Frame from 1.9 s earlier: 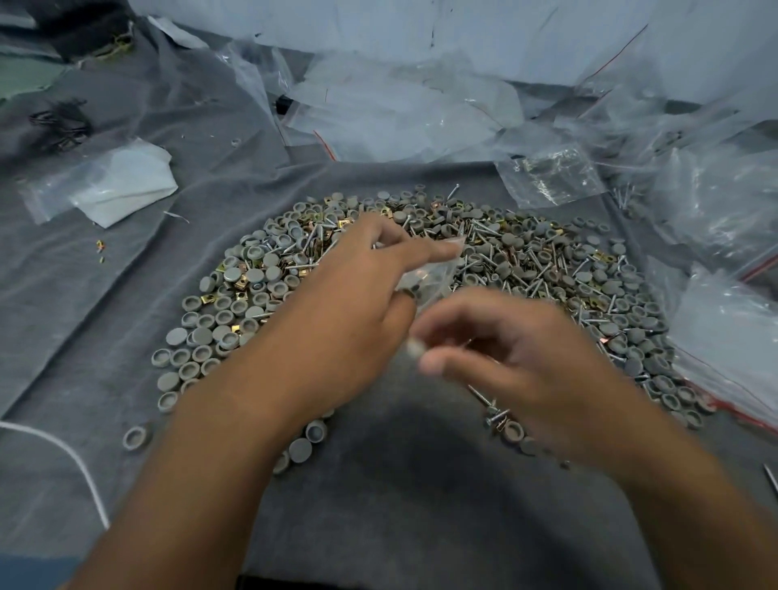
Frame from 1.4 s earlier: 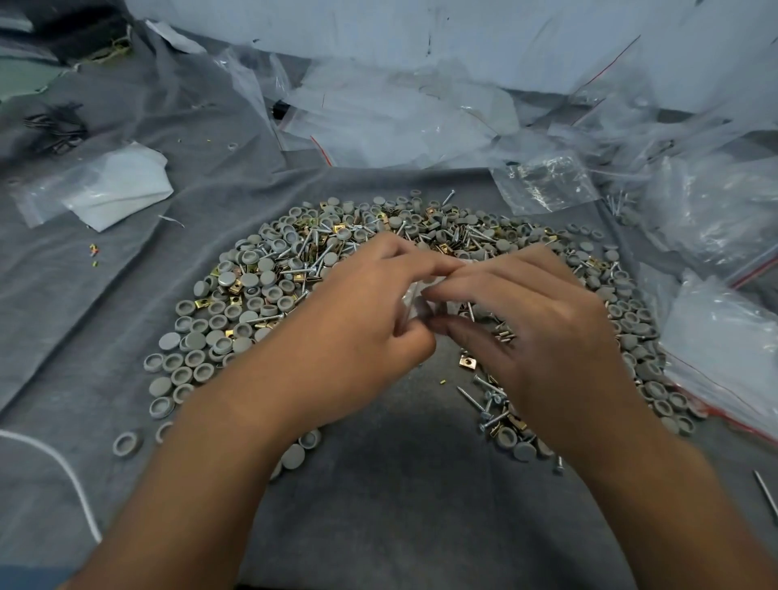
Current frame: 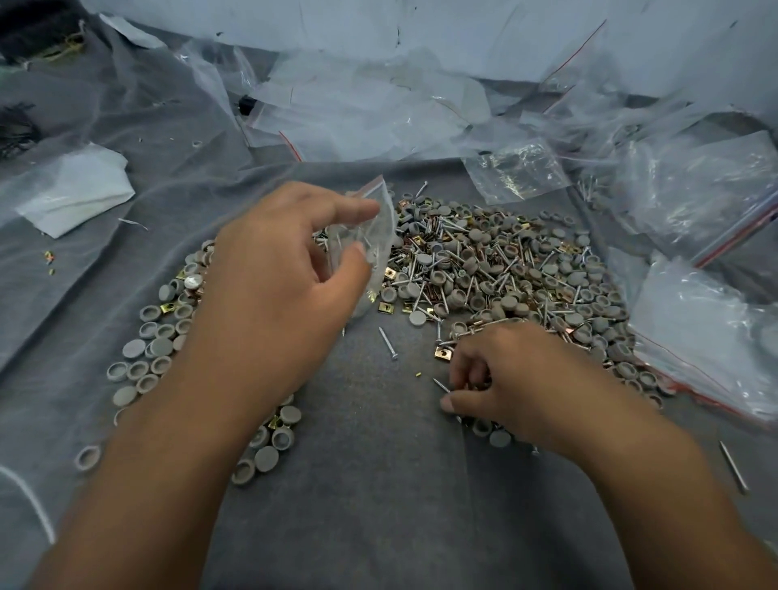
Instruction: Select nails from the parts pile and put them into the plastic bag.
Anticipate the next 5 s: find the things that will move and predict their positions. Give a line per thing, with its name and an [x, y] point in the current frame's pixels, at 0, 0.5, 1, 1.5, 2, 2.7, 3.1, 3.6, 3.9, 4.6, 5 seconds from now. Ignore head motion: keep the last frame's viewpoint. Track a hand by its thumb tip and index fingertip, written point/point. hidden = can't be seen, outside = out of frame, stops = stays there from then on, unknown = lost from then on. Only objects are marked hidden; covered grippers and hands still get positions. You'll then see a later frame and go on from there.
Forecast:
small clear zip bag: [363, 247] [370, 236] [413, 298] [417, 302] [412, 310] [415, 298] [414, 299] [413, 299] [413, 310] [416, 302] [413, 301]
silver nail: [444, 388] [473, 340] [463, 376] [486, 298] [426, 290] hidden hidden hidden hidden hidden hidden
silver nail: hidden [467, 392] [467, 392] [467, 392] [467, 392] [463, 402] [442, 383] [469, 277] [440, 299] hidden hidden
silver nail: hidden hidden hidden hidden hidden hidden [476, 410] [476, 410] [476, 410] [469, 423] [476, 382]
left hand: [365, 243]/[387, 202] [392, 259]/[388, 186] [439, 331]/[451, 258] [436, 337]/[447, 261] [443, 338]/[452, 281] [436, 332]/[444, 264] [436, 329]/[444, 260] [432, 333]/[442, 261] [442, 336]/[452, 270] [440, 333]/[448, 261] [437, 332]/[444, 258]
right hand: [435, 399]/[455, 389] [467, 332]/[479, 338] [457, 373]/[465, 380] [479, 306]/[475, 310] [419, 297]/[416, 282] [453, 403]/[454, 389] [436, 384]/[438, 372] [472, 278]/[463, 293] [439, 301]/[431, 275] [460, 436]/[456, 410] [454, 400]/[474, 386]

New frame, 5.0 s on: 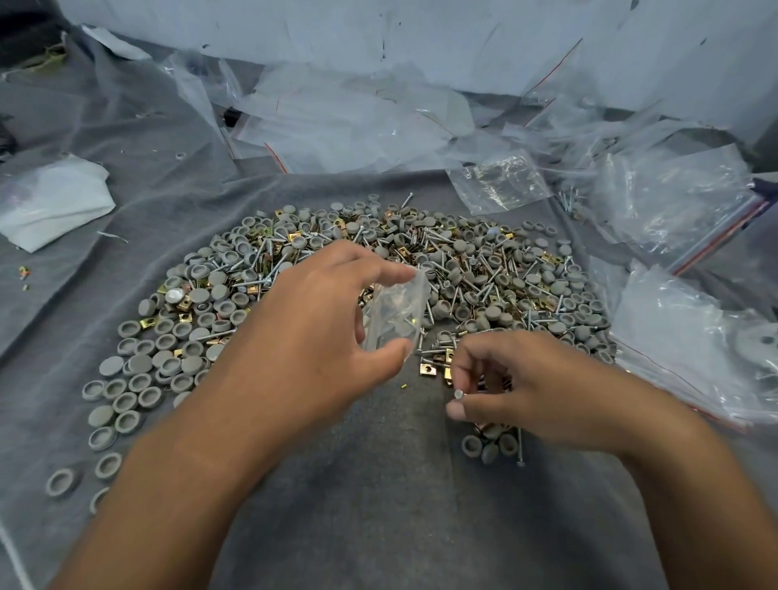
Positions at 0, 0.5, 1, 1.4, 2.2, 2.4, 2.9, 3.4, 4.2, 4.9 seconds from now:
silver nail: [459, 394] [446, 358] [447, 325] [423, 408] [419, 403] [414, 398] [431, 287] hidden hidden hidden
silver nail: hidden hidden hidden hidden hidden hidden [439, 349] [432, 352] [422, 355] [388, 330]
right hand: [439, 412]/[458, 397] [440, 358]/[453, 351] [453, 320]/[466, 318] [453, 278]/[460, 248] [397, 410]/[432, 382] [428, 392]/[427, 375] [432, 294]/[437, 277] [418, 372]/[421, 346] [419, 355]/[424, 354] [397, 313]/[416, 302]

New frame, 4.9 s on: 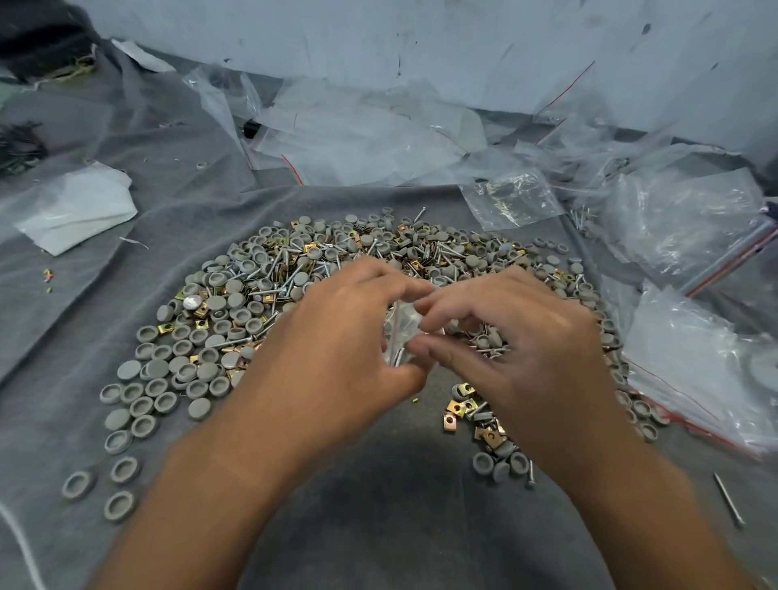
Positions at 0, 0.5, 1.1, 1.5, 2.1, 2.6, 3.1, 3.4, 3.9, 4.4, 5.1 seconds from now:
square brass clip nut: [450, 422] [450, 422] [450, 422] [450, 422] [450, 422] [469, 372] hidden hidden hidden [445, 384] [426, 393]
left hand: [447, 358]/[448, 288] [439, 355]/[439, 280] [437, 355]/[438, 281] [445, 356]/[442, 289] [440, 355]/[439, 281] [440, 354]/[436, 280] stops
right hand: [415, 328]/[433, 318] [446, 403]/[442, 384] [450, 399]/[431, 384] [429, 317]/[422, 295] [443, 410]/[449, 383] [461, 384]/[452, 373] [460, 413]/[441, 391] [457, 410]/[443, 388] [449, 379]/[432, 371] [450, 380]/[429, 376] [417, 397]/[418, 388]

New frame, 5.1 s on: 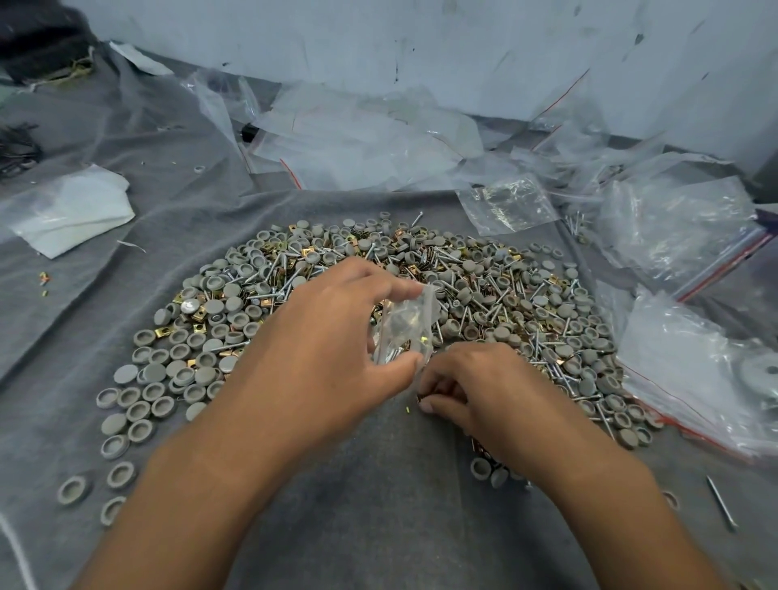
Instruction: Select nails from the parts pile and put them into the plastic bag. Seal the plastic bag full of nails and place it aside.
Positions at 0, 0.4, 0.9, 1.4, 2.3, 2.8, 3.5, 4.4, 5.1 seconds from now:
small clear zip bag: [405, 328] [403, 338] [411, 328] [439, 313] [428, 323] [424, 328] [442, 319] [436, 330] [431, 336]
square brass clip nut: [423, 397] [417, 318] hidden hidden hidden hidden hidden hidden hidden
left hand: [431, 355]/[431, 285] [442, 360]/[441, 293] [437, 353]/[447, 289] [412, 265]/[393, 231] [452, 282]/[402, 228] [457, 290]/[398, 235] [411, 281]/[358, 236] [442, 274]/[408, 225] [450, 284]/[399, 243]
right hand: [415, 401]/[416, 392] [427, 320]/[427, 300] [448, 300]/[440, 275] [485, 265]/[468, 262] [457, 275]/[446, 281] [450, 274]/[442, 280] [488, 263]/[471, 276] [460, 281]/[452, 275] [445, 288]/[437, 290]

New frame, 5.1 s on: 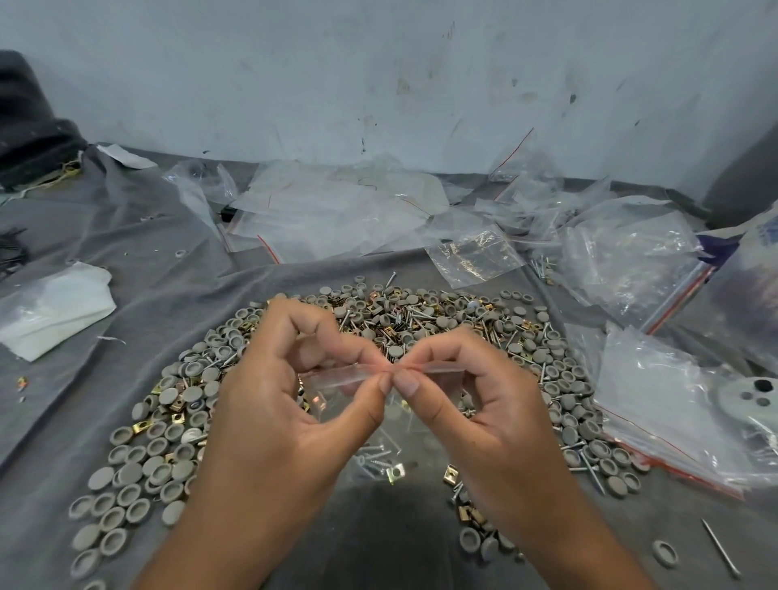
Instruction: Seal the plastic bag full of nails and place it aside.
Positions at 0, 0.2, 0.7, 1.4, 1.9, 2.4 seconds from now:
small clear zip bag: [387, 423] [400, 412] [414, 416] [391, 432] [460, 385] [563, 177]
left hand: [399, 371]/[345, 341] [382, 366]/[315, 323] [387, 368]/[306, 354] [402, 372]/[304, 366] [324, 355]/[246, 359] [291, 339]/[264, 333]
right hand: [398, 372]/[392, 372] [423, 355]/[413, 358] [438, 355]/[427, 355] [403, 376]/[398, 364] [482, 335]/[475, 337] [636, 76]/[641, 79]

